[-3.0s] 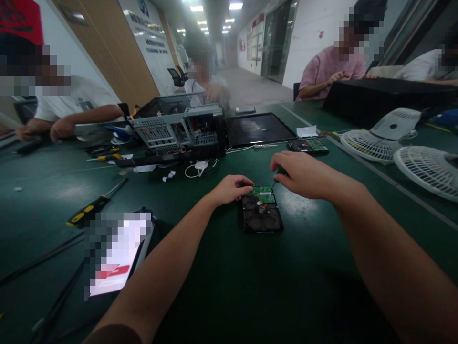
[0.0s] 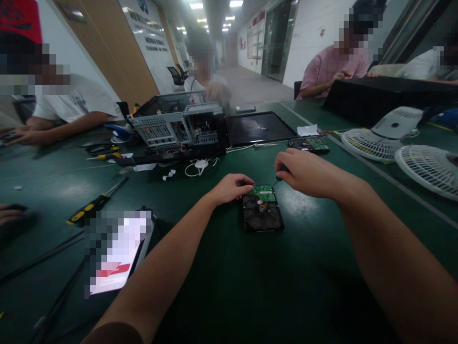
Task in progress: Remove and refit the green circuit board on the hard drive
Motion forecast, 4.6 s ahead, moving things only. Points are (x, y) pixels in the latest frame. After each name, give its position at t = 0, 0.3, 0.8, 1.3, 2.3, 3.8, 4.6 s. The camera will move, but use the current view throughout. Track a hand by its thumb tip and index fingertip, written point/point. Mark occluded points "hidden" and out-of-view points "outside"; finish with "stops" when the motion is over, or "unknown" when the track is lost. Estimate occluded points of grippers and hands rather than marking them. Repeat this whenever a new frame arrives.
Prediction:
green-handled screwdriver: (280, 176) (280, 176) (280, 174) (278, 175) (284, 171) (325, 157) (281, 192)
left hand: (253, 189)/(255, 184) (253, 188)/(255, 184) (253, 188)/(255, 184) (253, 188)/(255, 184) (253, 188)/(255, 184) (255, 188)/(255, 187) (263, 190)/(255, 187)
right hand: (279, 173)/(279, 172) (278, 172)/(281, 173) (274, 170)/(280, 169) (281, 175)/(276, 171) (280, 164)/(285, 164) (321, 159)/(328, 159) (272, 194)/(272, 195)

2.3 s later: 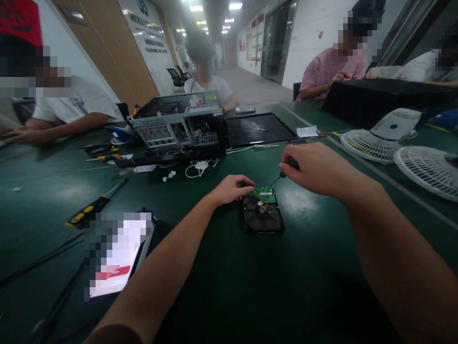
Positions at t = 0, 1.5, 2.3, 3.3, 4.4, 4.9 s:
green-handled screwdriver: (285, 172) (325, 158) (282, 193) (278, 196) (280, 194) (289, 188)
left hand: (254, 189)/(255, 185) (255, 188)/(256, 187) (264, 191)/(256, 188) stops
right hand: (281, 165)/(286, 165) (322, 160)/(328, 159) (272, 195)/(273, 196) (270, 201)/(269, 202) (270, 201)/(270, 201) (275, 198)/(279, 198)

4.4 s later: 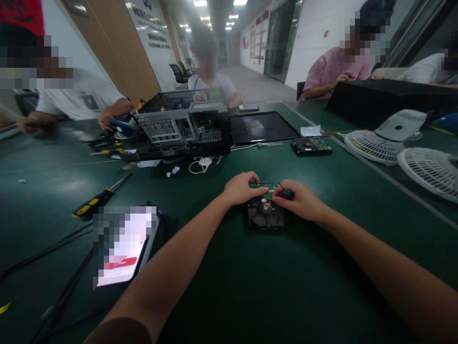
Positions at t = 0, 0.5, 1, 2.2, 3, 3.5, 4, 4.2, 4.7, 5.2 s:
black hard drive with green circuit board: (266, 205) (266, 205) (268, 204) (272, 198) (272, 201) (272, 203) (272, 203) (271, 201) (266, 199) (268, 193)
green-handled screwdriver: (284, 191) (294, 185) (293, 208) (300, 171) (294, 173) (282, 174) (251, 176) (254, 179) (246, 182) (247, 184)
left hand: (267, 190)/(258, 184) (267, 189)/(258, 184) (263, 186)/(256, 182) (259, 178)/(251, 180) (263, 194)/(263, 186) (278, 181)/(281, 167) (258, 169)/(258, 176) (259, 174)/(258, 179) (255, 178)/(250, 181) (259, 182)/(256, 184)
right hand: (274, 197)/(274, 197) (279, 194)/(283, 195) (291, 222)/(294, 211) (297, 173)/(303, 166) (294, 173)/(295, 163) (281, 177)/(284, 167) (296, 225)/(286, 177) (294, 216)/(287, 176) (290, 187)/(289, 185) (280, 171)/(278, 172)

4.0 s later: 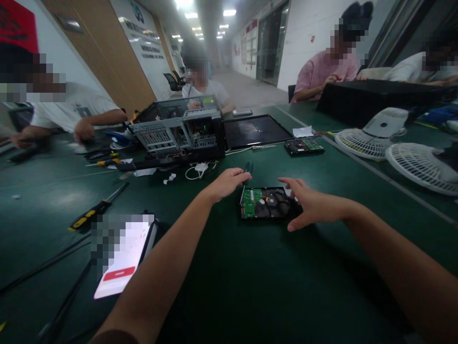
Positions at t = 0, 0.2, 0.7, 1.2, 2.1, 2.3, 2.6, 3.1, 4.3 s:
black hard drive with green circuit board: (266, 204) (265, 203) (260, 201) (261, 195) (257, 192) stops
green-handled screwdriver: (245, 180) (248, 182) (241, 185) (242, 187) (248, 167) (250, 170) stops
left hand: (251, 172)/(252, 179) (252, 177)/(252, 182) (249, 181)/(245, 184) (252, 184)/(250, 187) (252, 174)/(253, 151) (253, 176)/(255, 155) (252, 174)/(253, 153) (253, 176)/(255, 157) (255, 173)/(258, 156)
right hand: (290, 225)/(279, 178) (289, 216)/(280, 177) (284, 188)/(283, 186) (273, 173)/(271, 174) (272, 213)/(264, 207) (270, 212)/(262, 206) (269, 212)/(261, 205) (269, 212)/(261, 206) (271, 205)/(261, 200)

